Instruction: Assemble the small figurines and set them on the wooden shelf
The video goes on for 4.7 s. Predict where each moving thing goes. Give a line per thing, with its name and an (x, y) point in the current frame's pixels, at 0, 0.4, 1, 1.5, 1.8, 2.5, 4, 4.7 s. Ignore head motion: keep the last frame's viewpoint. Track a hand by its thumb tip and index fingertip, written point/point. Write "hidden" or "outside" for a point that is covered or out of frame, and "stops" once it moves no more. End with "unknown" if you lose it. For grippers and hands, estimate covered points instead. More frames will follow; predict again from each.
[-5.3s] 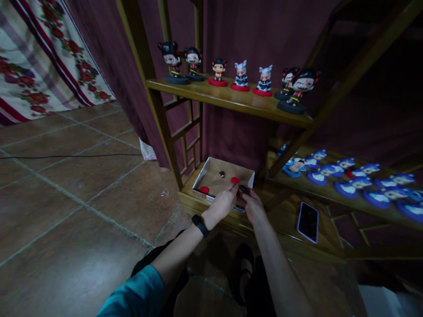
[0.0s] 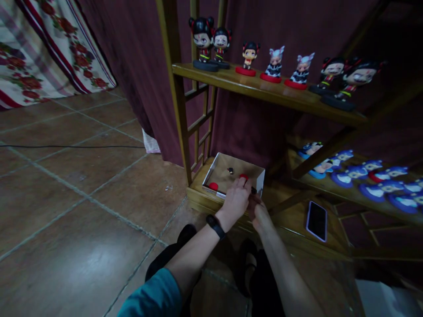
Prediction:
small black-haired figurine with red base: hidden hidden (257, 191) (248, 185) (249, 185) (248, 184) (254, 190) (255, 190)
right hand: (247, 198)/(249, 190) (250, 193)/(253, 185) (250, 192)/(254, 181) (252, 188)/(251, 182) (251, 188)/(250, 184) (249, 189)/(252, 184) (252, 193)/(256, 185) (251, 194)/(255, 187)

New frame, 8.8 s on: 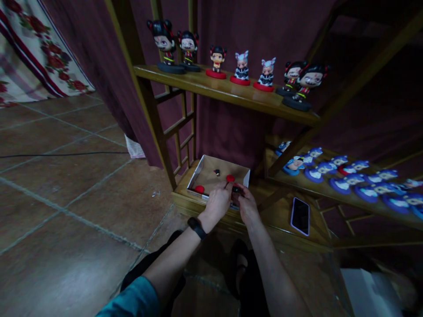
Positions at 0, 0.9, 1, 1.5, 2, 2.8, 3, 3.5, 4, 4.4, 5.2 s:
left hand: (230, 193)/(234, 184) (230, 194)/(236, 185) (230, 194)/(236, 184) (230, 195)/(236, 185) (228, 193)/(234, 184) (227, 188)/(227, 185) (226, 189)/(226, 185) (226, 189)/(227, 185) (231, 189)/(231, 181) (231, 187)/(231, 181) (225, 186)/(227, 186)

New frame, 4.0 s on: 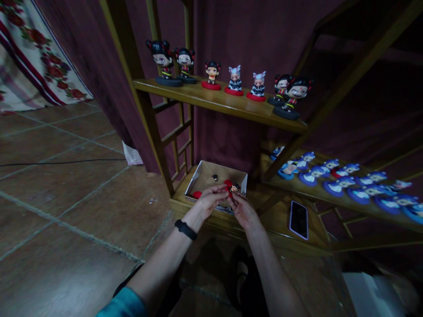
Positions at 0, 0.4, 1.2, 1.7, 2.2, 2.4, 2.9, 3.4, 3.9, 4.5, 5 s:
left hand: (229, 195)/(228, 186) (229, 193)/(228, 186) (223, 191)/(225, 192) (226, 192)/(226, 190) (228, 195)/(223, 191) (230, 195)/(225, 190) (230, 195)/(222, 192) (232, 199)/(232, 192) (227, 202)/(231, 190) (224, 203)/(232, 191) (229, 202)/(230, 192)
right hand: (233, 195)/(236, 192) (230, 196)/(231, 193) (227, 198)/(230, 188) (225, 200)/(228, 187) (228, 197)/(230, 187) (229, 197)/(231, 187) (230, 196)/(228, 190) (231, 195)/(231, 188) (231, 199)/(232, 189) (229, 198)/(231, 189) (231, 197)/(230, 192)

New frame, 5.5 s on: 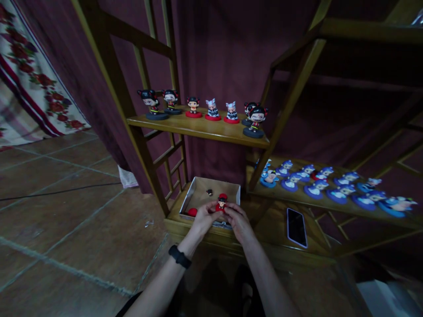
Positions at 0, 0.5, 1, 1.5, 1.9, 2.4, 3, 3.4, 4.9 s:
small black-haired figurine with red base: (221, 204) (222, 206) (223, 206) (220, 205) (219, 206) (215, 201) (216, 197) (212, 191) (213, 103)
left hand: (225, 213)/(223, 204) (225, 216)/(222, 207) (225, 216)/(221, 209) (222, 216)/(219, 209) (222, 216)/(219, 208) (218, 210)/(216, 203) (222, 204)/(217, 200) (221, 200)/(210, 192) (222, 120)/(209, 109)
right hand: (226, 209)/(226, 206) (225, 210)/(225, 207) (224, 210)/(225, 207) (221, 210)/(223, 208) (220, 209)/(221, 207) (224, 207)/(223, 201) (227, 207)/(225, 199) (231, 216)/(229, 203) (235, 220)/(235, 208)

